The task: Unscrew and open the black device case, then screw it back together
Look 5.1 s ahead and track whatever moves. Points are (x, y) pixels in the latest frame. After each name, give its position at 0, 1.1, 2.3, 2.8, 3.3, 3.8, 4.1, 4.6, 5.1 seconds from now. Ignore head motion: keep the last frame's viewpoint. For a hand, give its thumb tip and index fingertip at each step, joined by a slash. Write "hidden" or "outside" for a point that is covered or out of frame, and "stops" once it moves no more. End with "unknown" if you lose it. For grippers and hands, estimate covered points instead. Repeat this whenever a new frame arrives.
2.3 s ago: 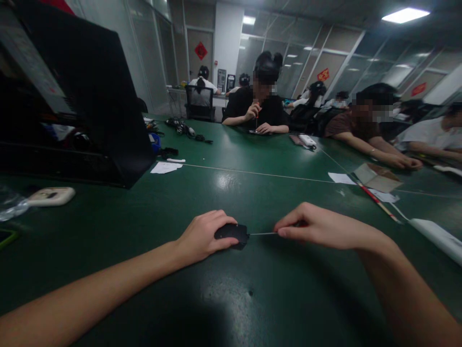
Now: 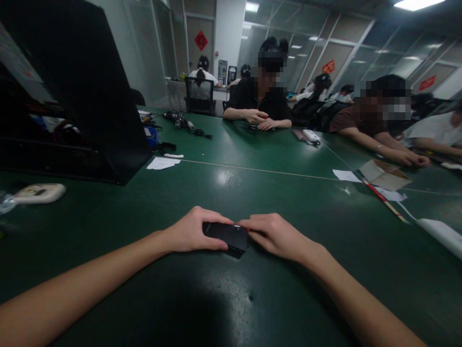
orange and black screwdriver: (249, 229) (248, 228) (260, 223) (284, 240) stops
black device case with green circuit board: (226, 241) (227, 243) (228, 243) (227, 239) (223, 237) (238, 217) (235, 217) (232, 219) (231, 223)
flat black case cover: (226, 234) (227, 237) (228, 236) (221, 216) (207, 189) (208, 193) (214, 198) (224, 214) (228, 217)
left hand: (227, 249)/(235, 225) (229, 251)/(237, 226) (229, 252)/(238, 227) (225, 220)/(229, 209) (205, 184)/(217, 185) (204, 186)/(219, 188) (210, 198)/(224, 194) (227, 228)/(231, 207) (228, 230)/(233, 208)
right hand: (249, 232)/(235, 230) (250, 227)/(242, 227) (254, 232)/(251, 217) (230, 264)/(238, 207) (228, 251)/(230, 214) (244, 226)/(249, 203) (240, 228)/(248, 205) (236, 230)/(245, 206) (235, 233)/(243, 207)

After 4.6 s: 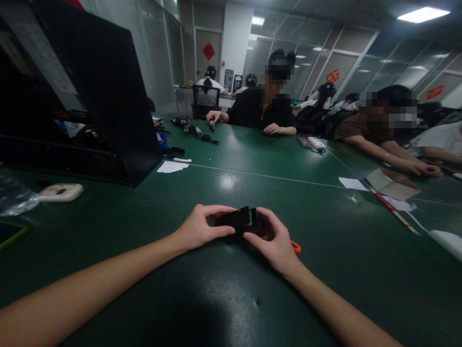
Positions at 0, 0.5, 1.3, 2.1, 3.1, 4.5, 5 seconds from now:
orange and black screwdriver: (293, 246) (293, 246) (293, 246) (293, 246) (293, 246) (269, 232) (268, 221)
black device case with green circuit board: (239, 224) (238, 228) (242, 227) (244, 224) (234, 221) (233, 242) (236, 245)
flat black case cover: (232, 218) (235, 221) (242, 223) (244, 221) (232, 217) (233, 236) (236, 239)
left hand: (234, 232)/(238, 212) (236, 234)/(240, 213) (240, 233)/(242, 204) (228, 211)/(237, 209) (244, 231)/(243, 214) (237, 234)/(239, 230) (244, 244)/(244, 232)
right hand: (243, 234)/(252, 211) (243, 237)/(250, 212) (255, 221)/(251, 213) (253, 223)/(249, 211) (242, 231)/(239, 209) (259, 236)/(261, 230) (277, 223)/(270, 221)

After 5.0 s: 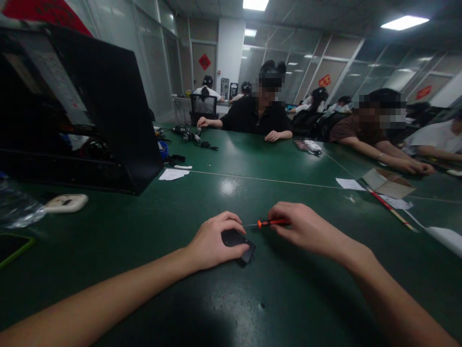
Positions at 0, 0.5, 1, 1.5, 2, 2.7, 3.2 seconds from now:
orange and black screwdriver: (269, 223) (274, 197) (262, 203) (260, 203) stops
black device case with green circuit board: (238, 248) (241, 239) (239, 237) (238, 236) (240, 235) stops
flat black case cover: (238, 242) (240, 232) (238, 232) (238, 231) (240, 231) stops
right hand: (278, 224)/(270, 223) (273, 198)/(270, 178) (266, 208)/(259, 190) (260, 214)/(251, 189) (260, 218)/(248, 184) (263, 215)/(255, 180) (254, 217)/(259, 178)

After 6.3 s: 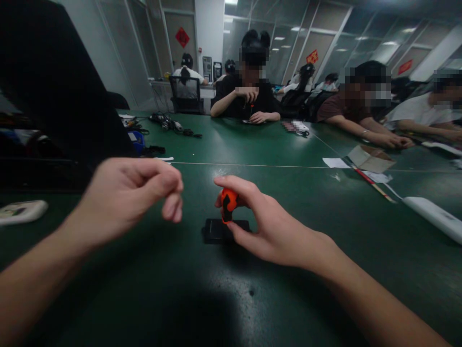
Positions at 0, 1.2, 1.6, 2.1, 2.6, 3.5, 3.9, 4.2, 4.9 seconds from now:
orange and black screwdriver: (227, 208) (236, 213) (239, 208) (240, 206) (244, 205) (272, 218) (282, 223) (289, 221) (277, 220)
right hand: (230, 226)/(213, 181) (232, 223)/(220, 211) (239, 215)/(230, 197) (240, 217)/(226, 194) (244, 213)/(234, 204) unknown

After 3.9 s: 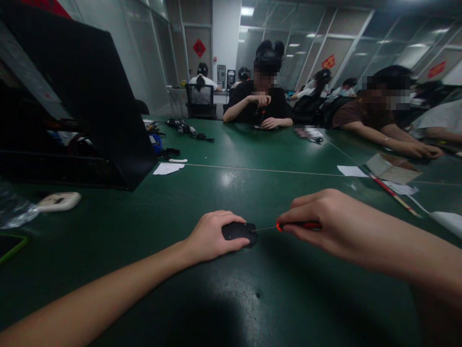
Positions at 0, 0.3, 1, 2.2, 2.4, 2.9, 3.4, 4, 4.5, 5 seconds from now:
orange and black screwdriver: (292, 226) (298, 224) (286, 226) (260, 221) (255, 220) (251, 220) (261, 220) (239, 214) stops
black device case with green circuit board: (239, 235) (239, 236) (238, 236) (235, 235) (236, 235) (238, 238) (237, 239) (237, 238) (238, 232) (259, 224)
flat black case cover: (239, 230) (239, 231) (238, 231) (235, 229) (236, 230) (238, 233) (237, 233) (236, 233) (222, 194) (225, 209)
left hand: (248, 242)/(246, 224) (247, 242)/(246, 225) (247, 242)/(246, 224) (237, 242)/(240, 223) (237, 243)/(239, 222) (238, 246)/(241, 221) (238, 247)/(242, 222) (239, 247)/(242, 224) (217, 195)/(228, 198) (225, 206)/(237, 204)
right hand: (288, 229)/(278, 236) (295, 227)/(284, 233) (280, 218)/(293, 231) (266, 223)/(259, 216) (260, 225)/(253, 217) (261, 225)/(251, 218) (268, 225)/(263, 220) (242, 259)/(247, 214) (242, 241)/(250, 219) (269, 208)/(254, 205)

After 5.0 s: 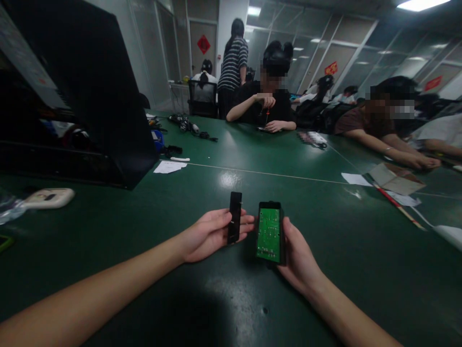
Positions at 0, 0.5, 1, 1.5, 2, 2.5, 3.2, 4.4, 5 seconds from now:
orange and black screwdriver: (254, 226) (254, 226) (254, 226) (254, 226) (254, 226) (254, 226) (260, 231) (300, 222) (300, 222)
black device case with green circuit board: (269, 234) (263, 234) (266, 238) (254, 246) (256, 236) (250, 243) (244, 250) (246, 248) (246, 246)
flat black case cover: (235, 217) (244, 218) (251, 235) (251, 243) (255, 234) (250, 239) (244, 245) stops
left hand: (234, 213)/(245, 211) (246, 233)/(252, 218) (256, 253)/(255, 223) (255, 260)/(260, 224) (238, 219)/(248, 219) (232, 217)/(239, 231) (246, 241)/(253, 237) (252, 253)/(251, 237) (251, 251)/(253, 239)
right hand: (280, 217)/(262, 212) (265, 233)/(273, 210) (259, 240)/(267, 215) (259, 238)/(261, 227) (269, 228)/(264, 222) (258, 228)/(248, 228) (260, 234)/(252, 235) (294, 226)/(305, 200) (267, 232)/(291, 202)

